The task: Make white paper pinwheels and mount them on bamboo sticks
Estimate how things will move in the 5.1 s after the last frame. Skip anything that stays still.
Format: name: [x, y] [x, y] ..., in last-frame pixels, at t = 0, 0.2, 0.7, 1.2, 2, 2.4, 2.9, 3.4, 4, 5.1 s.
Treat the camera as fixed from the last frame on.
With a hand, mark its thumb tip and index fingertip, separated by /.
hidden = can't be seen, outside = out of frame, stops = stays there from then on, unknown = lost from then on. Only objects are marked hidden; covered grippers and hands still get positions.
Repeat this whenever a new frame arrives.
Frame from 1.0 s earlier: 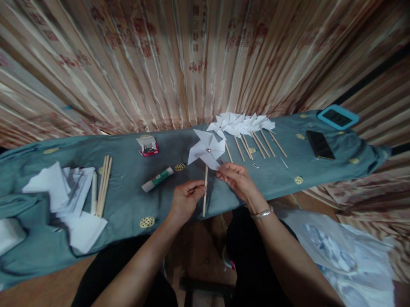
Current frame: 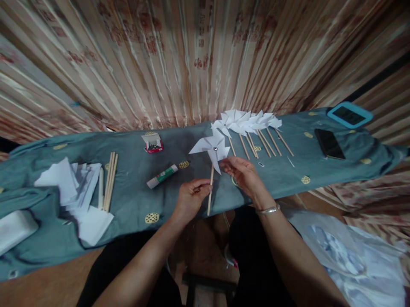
white paper pinwheel on bamboo stick: [215, 151] [217, 152] [217, 155] [215, 153] [211, 151] [211, 150] [211, 149] [205, 143] [189, 134] [200, 126]
left hand: [213, 187]/[214, 185] [214, 190]/[215, 187] [214, 192]/[216, 189] [214, 190]/[215, 187] [211, 187]/[212, 183] [211, 186]/[212, 183] [211, 187]/[213, 184] [210, 181]/[209, 177] [203, 171]/[201, 167] [202, 176]/[199, 165]
right hand: [229, 159]/[225, 160] [236, 152]/[234, 150] [237, 152]/[235, 149] [236, 154]/[237, 154] [230, 159]/[231, 160] [226, 164]/[227, 164] [217, 169]/[217, 171] [212, 175]/[213, 177] [200, 185]/[204, 190] [213, 154]/[215, 158]

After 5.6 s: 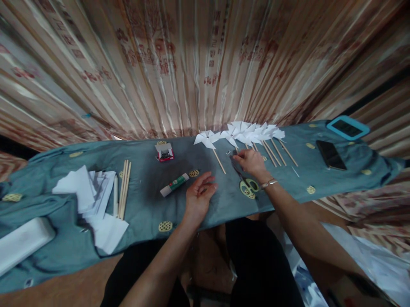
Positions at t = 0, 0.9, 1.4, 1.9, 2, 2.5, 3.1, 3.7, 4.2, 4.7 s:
white paper pinwheel on bamboo stick: [237, 130] [236, 131] [242, 129] [283, 122] [286, 123] [280, 130] stops
white paper pinwheel on bamboo stick: [227, 136] [227, 136] [227, 136] [227, 136] [227, 136] [227, 136] [230, 135] [231, 131] [241, 128] [241, 132]
left hand: [218, 185]/[212, 174] [219, 186]/[215, 175] [220, 186]/[215, 175] [220, 186]/[215, 176] [220, 186]/[215, 176] [222, 186]/[216, 176] [220, 186]/[215, 176] [221, 186]/[216, 176] [233, 190]/[231, 196] [233, 190]/[232, 200]
right hand: [234, 157]/[236, 160] [247, 158]/[251, 159] [250, 156]/[253, 158] [284, 149]/[288, 151] [288, 150]/[293, 152] [289, 152]/[294, 155] [238, 161]/[242, 163] [243, 157]/[245, 159] [251, 155]/[253, 158] [250, 157]/[252, 160]

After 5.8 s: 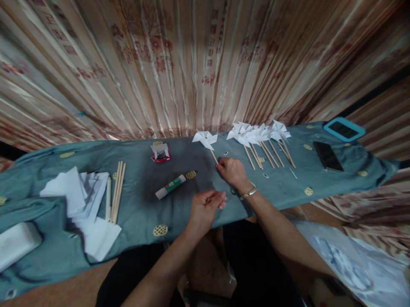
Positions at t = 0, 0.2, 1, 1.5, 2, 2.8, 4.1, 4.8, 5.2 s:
white paper pinwheel on bamboo stick: [206, 139] [207, 137] [229, 135] stops
left hand: [228, 192]/[226, 201] [229, 192]/[226, 201] [229, 193]/[226, 202] [228, 193]/[227, 202] [228, 194]/[225, 204] [213, 222]/[212, 227] outside [83, 208]/[77, 202] [64, 209]/[67, 210]
right hand: [218, 165]/[220, 167] [220, 164]/[222, 167] [240, 161]/[242, 164] [239, 161]/[241, 163] [239, 161]/[241, 162] [220, 187]/[218, 187] [210, 191]/[210, 193] [218, 190]/[216, 191] [217, 191]/[215, 192]

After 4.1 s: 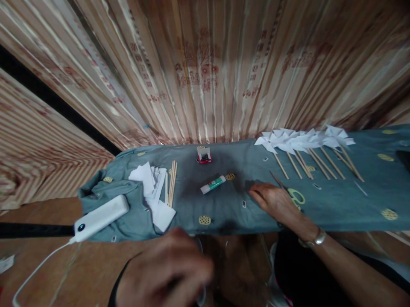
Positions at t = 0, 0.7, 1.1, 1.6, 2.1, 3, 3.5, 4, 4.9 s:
white paper square: hidden [142, 176] [142, 175] [150, 170] [246, 197] [250, 201] stops
left hand: [193, 258]/[203, 263] [152, 190]/[149, 185] [144, 188]/[145, 189] [151, 177]/[149, 176] [241, 211]/[245, 209] [243, 211]/[245, 199] [241, 207]/[243, 198] [239, 206]/[243, 200] [242, 203]/[242, 199]
right hand: [251, 191]/[250, 194] [259, 191]/[257, 193] [259, 192]/[256, 193] [261, 192]/[259, 194] [279, 194]/[275, 194] [258, 206]/[256, 206] [256, 196]/[254, 199] [254, 194]/[254, 197] [258, 200]/[260, 203]

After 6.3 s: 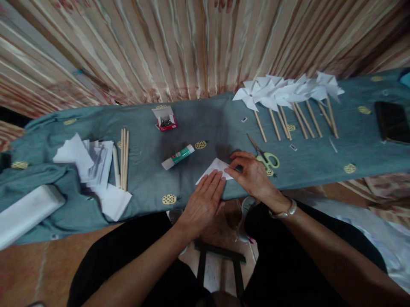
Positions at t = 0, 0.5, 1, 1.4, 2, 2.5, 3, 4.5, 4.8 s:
left hand: [224, 201]/[227, 180] [224, 202]/[226, 180] [223, 202]/[226, 180] [223, 202]/[225, 180] [220, 199]/[224, 178] [217, 198]/[225, 178] [201, 203]/[210, 184] [205, 192]/[204, 169] [209, 177]/[210, 155]
right hand: [226, 168]/[229, 171] [226, 168]/[229, 171] [226, 168]/[229, 170] [225, 170]/[229, 167] [226, 174]/[230, 165] [227, 174]/[229, 165] [238, 173]/[232, 167] [232, 167]/[234, 168] [227, 173]/[232, 173]

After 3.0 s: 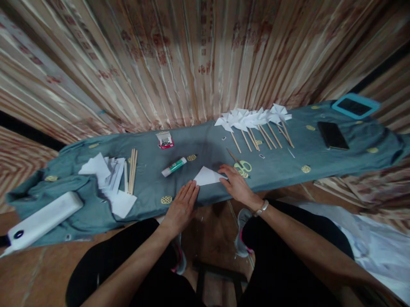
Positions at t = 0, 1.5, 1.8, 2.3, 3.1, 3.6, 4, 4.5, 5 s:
white paper square: [207, 177] [205, 170] [204, 170] [203, 171] [205, 182] [205, 186] [203, 182] stops
left hand: [194, 205]/[200, 187] [195, 191]/[193, 173] [197, 179]/[196, 162] [197, 179]/[203, 168] [196, 189]/[201, 187] [194, 194]/[199, 192] [198, 194]/[201, 192] [196, 190]/[198, 190] [199, 193]/[204, 180]
right hand: [221, 178]/[217, 173] [214, 171]/[216, 173] [210, 175]/[214, 176] [209, 175]/[212, 177] [219, 185]/[209, 180] [218, 192]/[212, 192] [214, 188]/[211, 188] [214, 183]/[212, 185] [214, 180]/[212, 178]

